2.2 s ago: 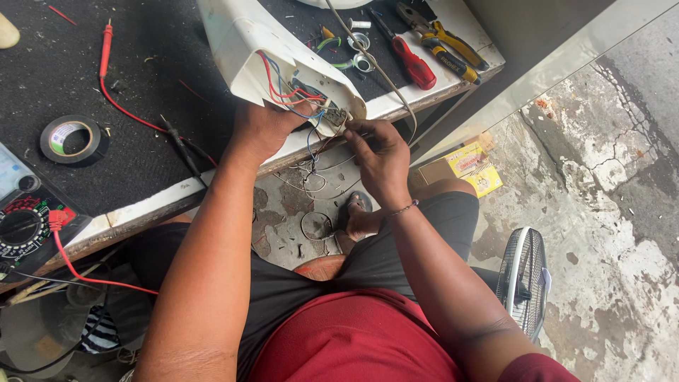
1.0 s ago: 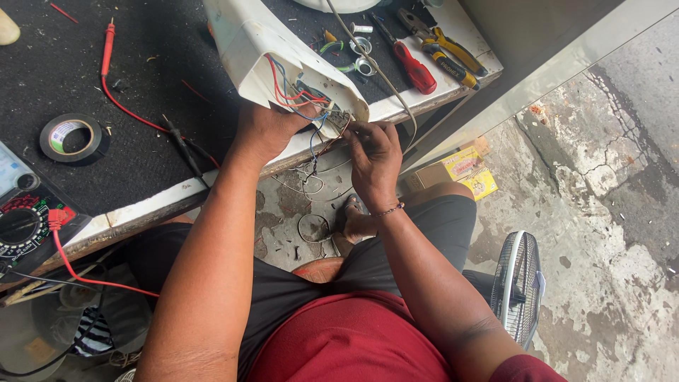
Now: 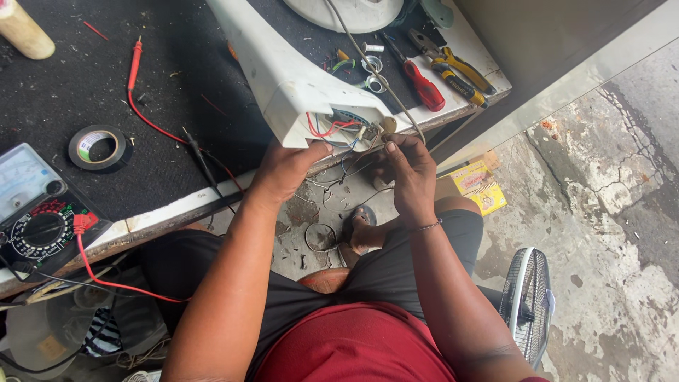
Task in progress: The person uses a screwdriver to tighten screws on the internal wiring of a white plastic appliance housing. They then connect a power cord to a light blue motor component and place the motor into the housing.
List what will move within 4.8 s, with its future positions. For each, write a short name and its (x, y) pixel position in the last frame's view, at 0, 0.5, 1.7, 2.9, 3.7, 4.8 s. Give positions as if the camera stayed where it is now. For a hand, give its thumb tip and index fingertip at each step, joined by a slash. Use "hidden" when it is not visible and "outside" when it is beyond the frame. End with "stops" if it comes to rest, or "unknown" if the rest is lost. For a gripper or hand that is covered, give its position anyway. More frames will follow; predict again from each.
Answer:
white plastic fan housing: (291, 81) (294, 67) (271, 74) (247, 77) (246, 81) (239, 93)
yellow-handled screwdriver: (232, 50) (232, 50) hidden hidden (389, 129) (397, 215)
left hand: (331, 148)/(329, 108) (358, 137)/(324, 81) (327, 120)/(313, 96) (304, 131)/(294, 115) (305, 124)/(277, 95) (366, 225)/(363, 208)
right hand: (387, 143)/(387, 141) (386, 144)/(386, 144) (366, 167)/(366, 164) (277, 64)/(278, 63) (376, 139)/(385, 147) (401, 187)/(368, 195)

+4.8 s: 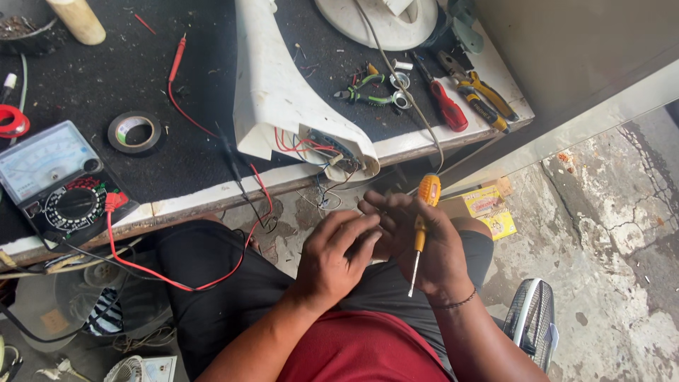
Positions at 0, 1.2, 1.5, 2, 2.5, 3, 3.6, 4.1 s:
yellow-handled screwdriver: (421, 225) (417, 223) (393, 258) (369, 282) (315, 259) (363, 248) (387, 238) (402, 226)
left hand: (382, 234)/(381, 216) (355, 234)/(361, 202) (337, 227)/(357, 221) (311, 230)/(335, 234) (247, 217)/(257, 206) (321, 221)/(335, 228) (357, 266)/(340, 271) (331, 231)/(345, 231)
right hand: (420, 200)/(387, 204) (414, 221)/(400, 203) (394, 279)/(382, 258) (363, 305)/(360, 311) (327, 272)/(305, 245) (337, 257)/(341, 263) (348, 249)/(348, 249) (370, 224)/(366, 226)

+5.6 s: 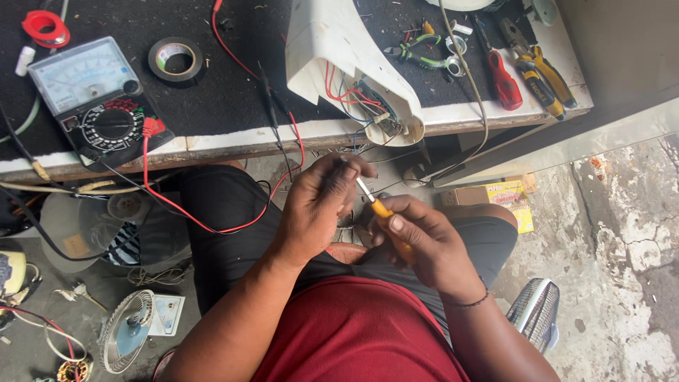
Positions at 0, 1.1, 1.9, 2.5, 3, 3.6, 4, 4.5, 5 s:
yellow-handled screwdriver: (383, 213) (420, 218) (404, 241) (420, 226) (399, 217) (401, 225) (417, 225) (416, 204) (410, 192)
small metal screw: hidden hidden hidden (398, 216) (351, 177) (360, 188) (390, 174) (405, 151) (404, 137)
left hand: (350, 166)/(367, 168) (348, 195)/(327, 129) (371, 238)/(388, 166) (384, 217)/(385, 206) (348, 180)/(350, 174) (356, 190)/(359, 181) (389, 173)/(390, 169) (404, 153)/(405, 153) (400, 150)/(402, 147)
right hand: (392, 221)/(378, 211) (398, 229)/(393, 209) (384, 252)/(370, 226) (380, 229)/(389, 209) (399, 226)/(389, 202) (412, 237)/(387, 221) (428, 227)/(400, 218) (423, 205)/(401, 203) (416, 187)/(400, 197)

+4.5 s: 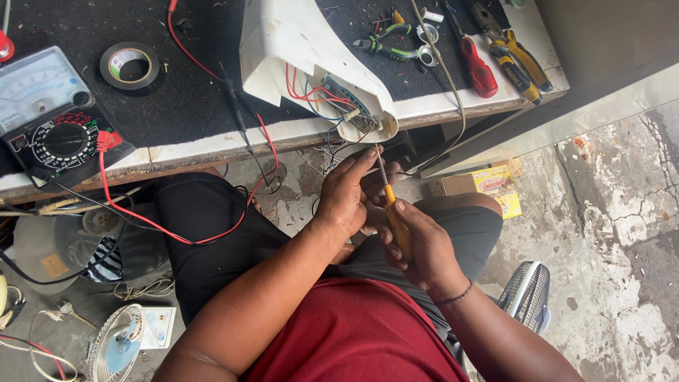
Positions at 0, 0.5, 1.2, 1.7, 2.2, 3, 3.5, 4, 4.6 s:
yellow-handled screwdriver: (392, 202) (384, 190) (381, 183) (385, 183) (404, 177) (425, 157) (436, 157) (427, 153) (429, 154)
small metal screw: (378, 147) (373, 134) hidden hidden hidden hidden hidden hidden hidden
left hand: (376, 150)/(379, 149) (372, 147)/(376, 144) (373, 159)/(391, 154) (380, 157)/(392, 152) (383, 165)/(387, 163) (414, 95)/(415, 80) (395, 95)/(413, 76) stops
right hand: (398, 202)/(377, 202) (388, 184)/(374, 196) (386, 179)/(369, 190) (386, 194)/(369, 203) (406, 195)/(398, 187) (423, 163)/(421, 184) (426, 165)/(439, 165) (427, 159)/(419, 161) (424, 161)/(431, 166)

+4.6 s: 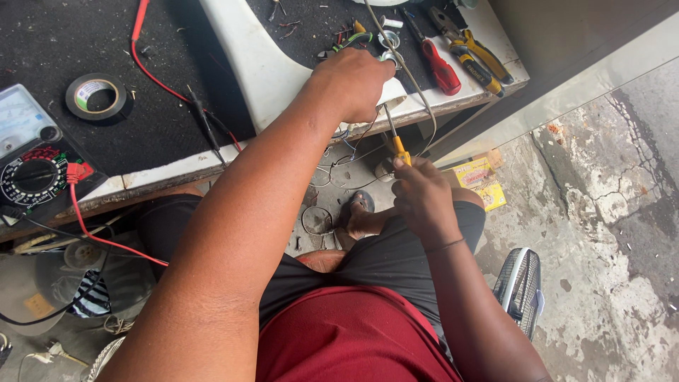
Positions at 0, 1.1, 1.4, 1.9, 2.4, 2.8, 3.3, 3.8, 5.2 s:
right hand: (399, 161)/(406, 166) (410, 149)/(387, 157) (399, 159)/(396, 162) (404, 153)/(399, 160) (389, 159)/(387, 151) (412, 163)/(416, 142) (406, 160)/(406, 168) (411, 155)/(401, 162) (402, 157)/(401, 167)

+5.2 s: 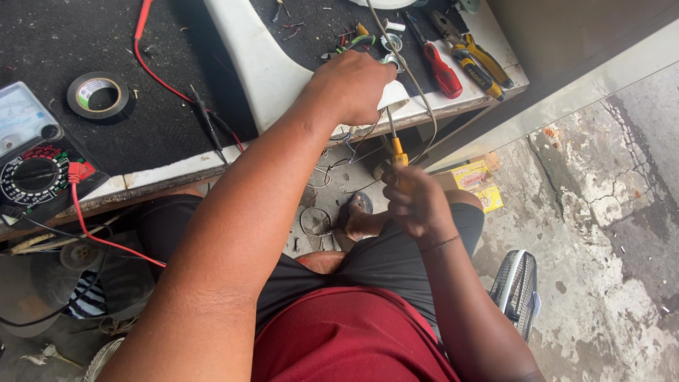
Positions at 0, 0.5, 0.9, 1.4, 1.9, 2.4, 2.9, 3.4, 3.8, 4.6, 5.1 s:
white plastic fan housing: (272, 72) (271, 73) (270, 74) (270, 73) (271, 72) (270, 72) (267, 72) (285, 87) stops
yellow-handled screwdriver: (400, 155) (403, 154) (404, 153) (403, 151) (401, 154) (403, 154) (412, 164) (428, 160) (420, 164) (404, 182) (380, 214)
left hand: (368, 105)/(376, 87) (367, 105)/(377, 84) (367, 106)/(378, 85) (368, 105)/(377, 85) (369, 106)/(376, 85) (369, 108)/(377, 86) (370, 111)/(396, 71) (131, 45)/(135, 54) (131, 88)/(125, 72) (258, 134)/(256, 130) (328, 184)/(325, 176)
right hand: (402, 159)/(402, 168) (411, 154)/(388, 160) (401, 159)/(398, 161) (398, 161)/(403, 145) (406, 152)/(393, 149) (409, 144)/(394, 145) (409, 169)/(394, 154) (430, 172)/(414, 149) (422, 178)/(406, 156) (409, 198)/(383, 175) (379, 230)/(374, 203)

